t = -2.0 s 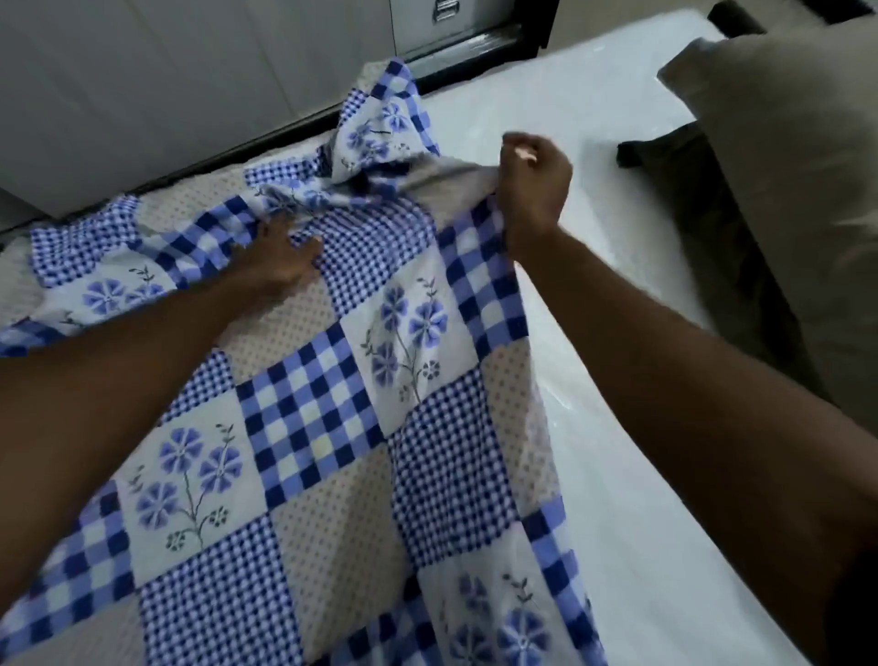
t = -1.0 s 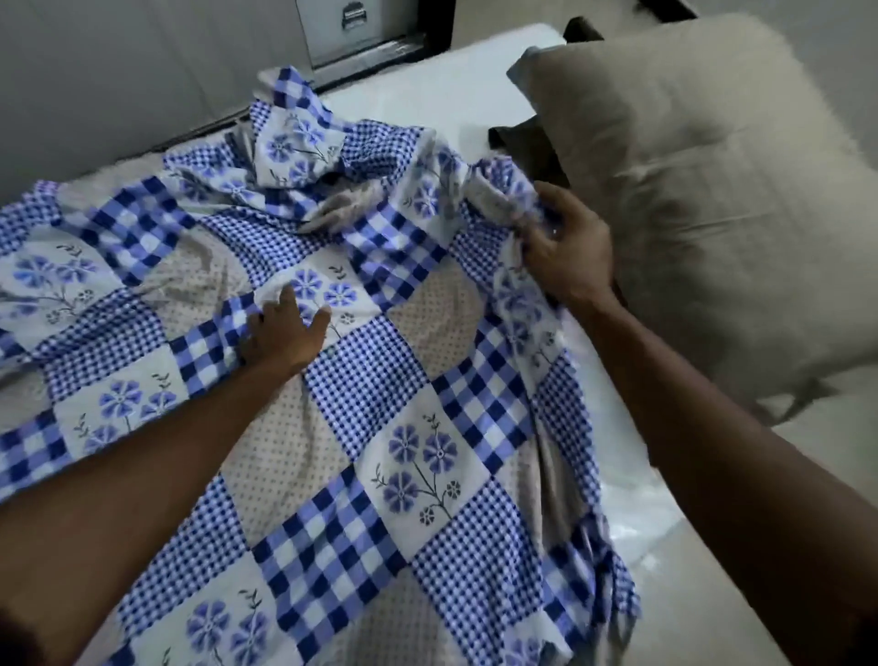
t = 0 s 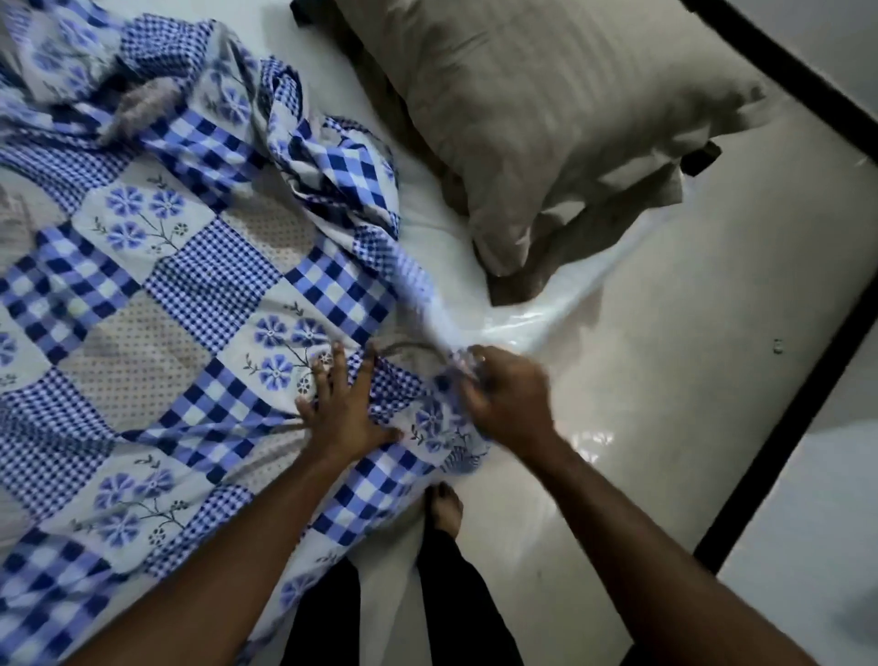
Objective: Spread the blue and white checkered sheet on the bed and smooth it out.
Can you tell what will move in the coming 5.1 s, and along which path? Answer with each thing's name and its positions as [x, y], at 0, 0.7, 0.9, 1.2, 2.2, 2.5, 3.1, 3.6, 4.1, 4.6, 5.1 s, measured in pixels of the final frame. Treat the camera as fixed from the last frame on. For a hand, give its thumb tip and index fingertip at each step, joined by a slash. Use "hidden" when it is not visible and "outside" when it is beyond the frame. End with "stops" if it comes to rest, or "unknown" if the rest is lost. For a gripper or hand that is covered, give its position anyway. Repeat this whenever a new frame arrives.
blue and white checkered sheet: [178, 330] [161, 353] [123, 353] [110, 364] [102, 344] [72, 343] [55, 323] [154, 277] [192, 216] [202, 260] [228, 281]
left hand: [407, 430]/[365, 352] [343, 330]/[339, 342] [273, 365]/[270, 373] [302, 341]/[274, 340] [284, 253]/[292, 273] [257, 250]/[254, 288] [216, 312]/[205, 291] [370, 314]/[397, 300] [458, 182]/[459, 178] [415, 291]/[412, 252] [434, 277]/[434, 268]
right hand: [464, 371]/[466, 366] [452, 363]/[458, 376] [367, 433]/[372, 427] [342, 481]/[314, 474] [426, 416]/[421, 409] [365, 352]/[360, 385] [366, 389]/[368, 411] [375, 354]/[387, 348] [513, 297]/[513, 327] [511, 317]/[515, 341] [659, 290]/[663, 286]

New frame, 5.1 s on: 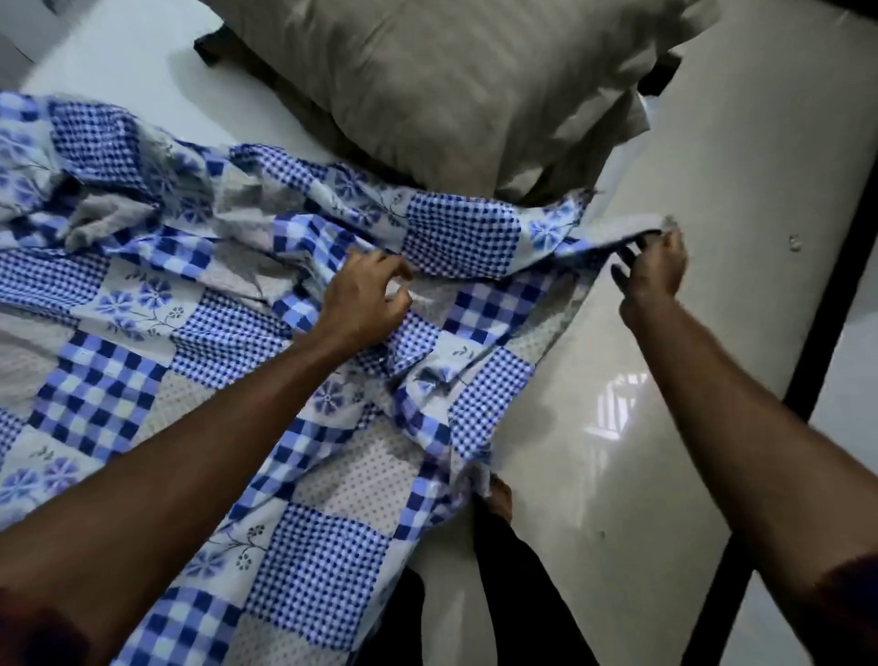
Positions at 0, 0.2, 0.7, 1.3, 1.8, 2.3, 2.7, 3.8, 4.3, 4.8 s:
blue and white checkered sheet: [206, 350] [223, 344] [233, 346] [282, 323] [229, 384] [122, 506] outside outside outside outside
left hand: [406, 288]/[405, 278] [410, 317]/[408, 278] [407, 297]/[407, 290] [454, 289]/[441, 265] [436, 418]/[404, 370] [228, 620]/[189, 616] outside outside outside outside
right hand: [645, 233]/[648, 227] [544, 303]/[576, 313] [622, 259]/[625, 261] [524, 308]/[539, 295] [532, 318]/[557, 292] [264, 574]/[256, 572] outside outside outside outside

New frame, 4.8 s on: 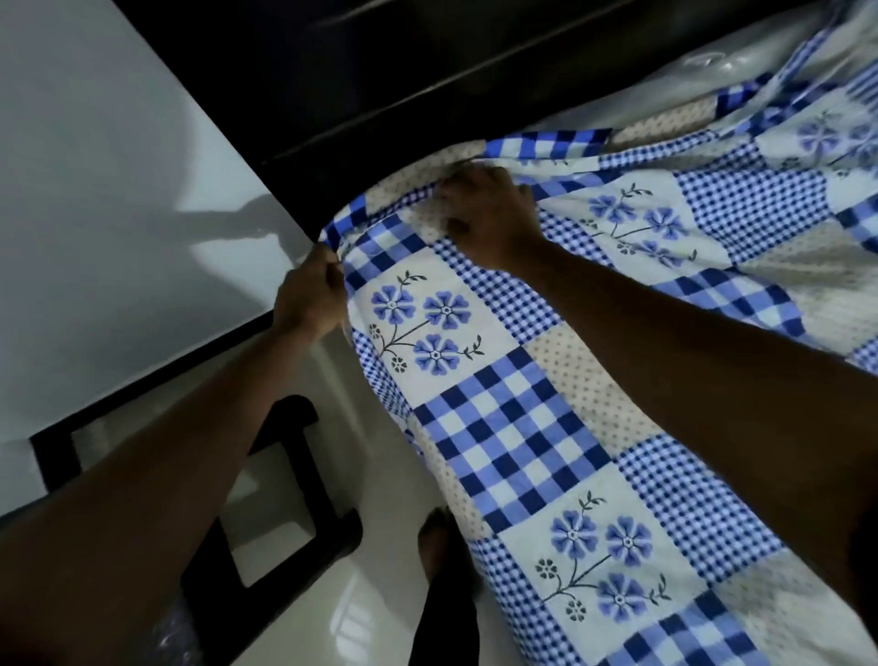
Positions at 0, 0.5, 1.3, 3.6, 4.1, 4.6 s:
blue and white checkered sheet: [617, 384] [643, 345] [765, 310] [804, 249] [858, 281] outside
left hand: [333, 265]/[331, 269] [385, 250]/[376, 241] [689, 161]/[666, 122] unknown
right hand: [450, 223]/[443, 183] [597, 171]/[592, 155] [752, 114]/[763, 99] outside unknown

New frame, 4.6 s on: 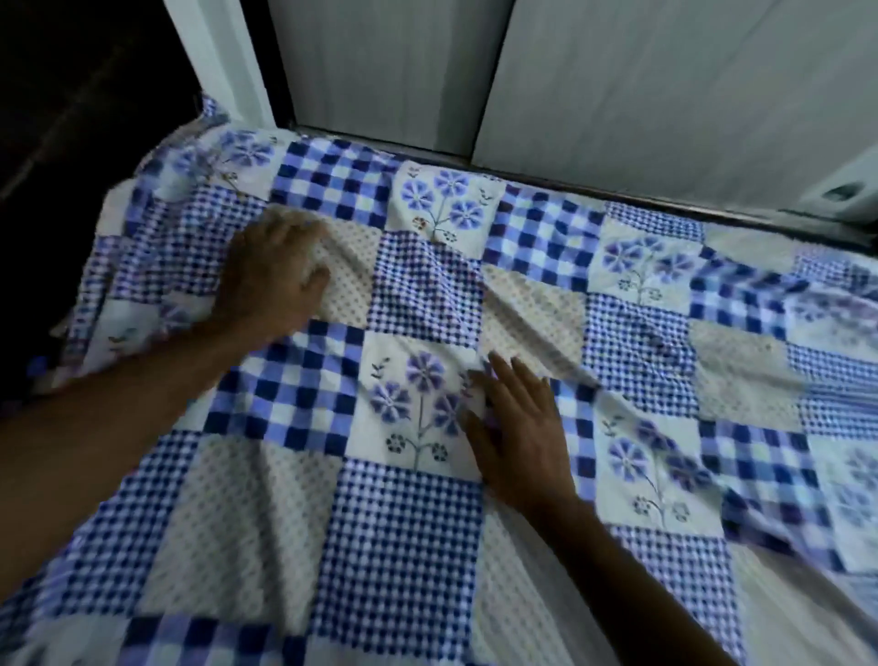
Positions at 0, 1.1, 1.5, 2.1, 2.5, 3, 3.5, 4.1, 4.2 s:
blue and white checkered sheet: [480, 412] outside outside outside stops
left hand: [322, 262]/[307, 227] [861, 630]/[809, 562] outside outside outside outside unknown
right hand: [466, 411]/[475, 375] outside outside outside outside outside outside outside outside

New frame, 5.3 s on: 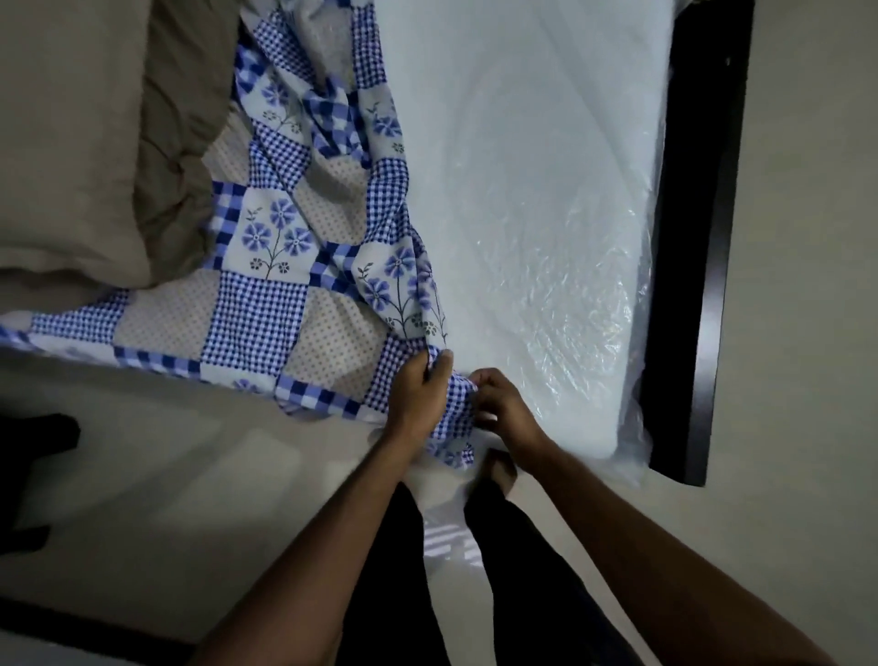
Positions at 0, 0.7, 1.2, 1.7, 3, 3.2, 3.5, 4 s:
blue and white checkered sheet: [274, 240] [291, 276] [362, 280] [596, 228] [574, 198] [566, 196] [571, 141] [618, 33]
left hand: [450, 353]/[435, 382] [522, 375]/[504, 356] [594, 354]/[570, 373] [697, 322]/[678, 346] [719, 214]/[718, 231] [701, 251]/[708, 262] [687, 226]/[662, 246] [674, 20]/[659, 45]
right hand: [466, 396]/[465, 387] [516, 341]/[493, 361] [583, 308]/[583, 315] [702, 319]/[690, 310] [631, 159]/[622, 160] [611, 105]/[601, 106] [621, 34]/[617, 31] [680, 9]/[671, 8]

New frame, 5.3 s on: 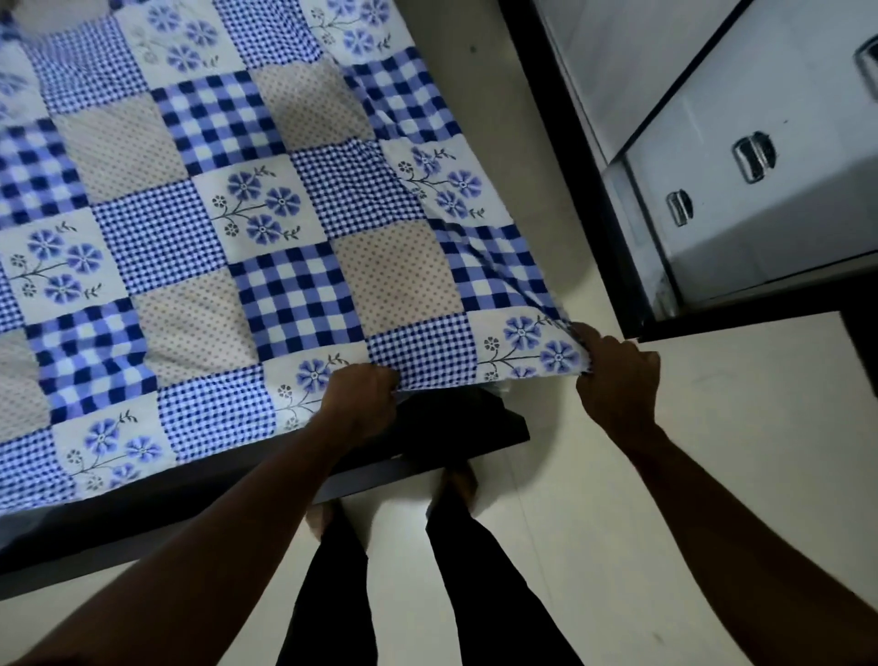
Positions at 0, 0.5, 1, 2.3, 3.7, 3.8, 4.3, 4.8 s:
blue and white checkered sheet: [233, 220] [236, 221] [225, 159] outside outside outside outside outside
left hand: [393, 390]/[389, 388] [393, 405]/[384, 395] [438, 231]/[427, 232] outside outside outside outside outside
right hand: [597, 371]/[583, 328] [562, 363]/[558, 334] [463, 184]/[465, 191] outside outside outside outside outside

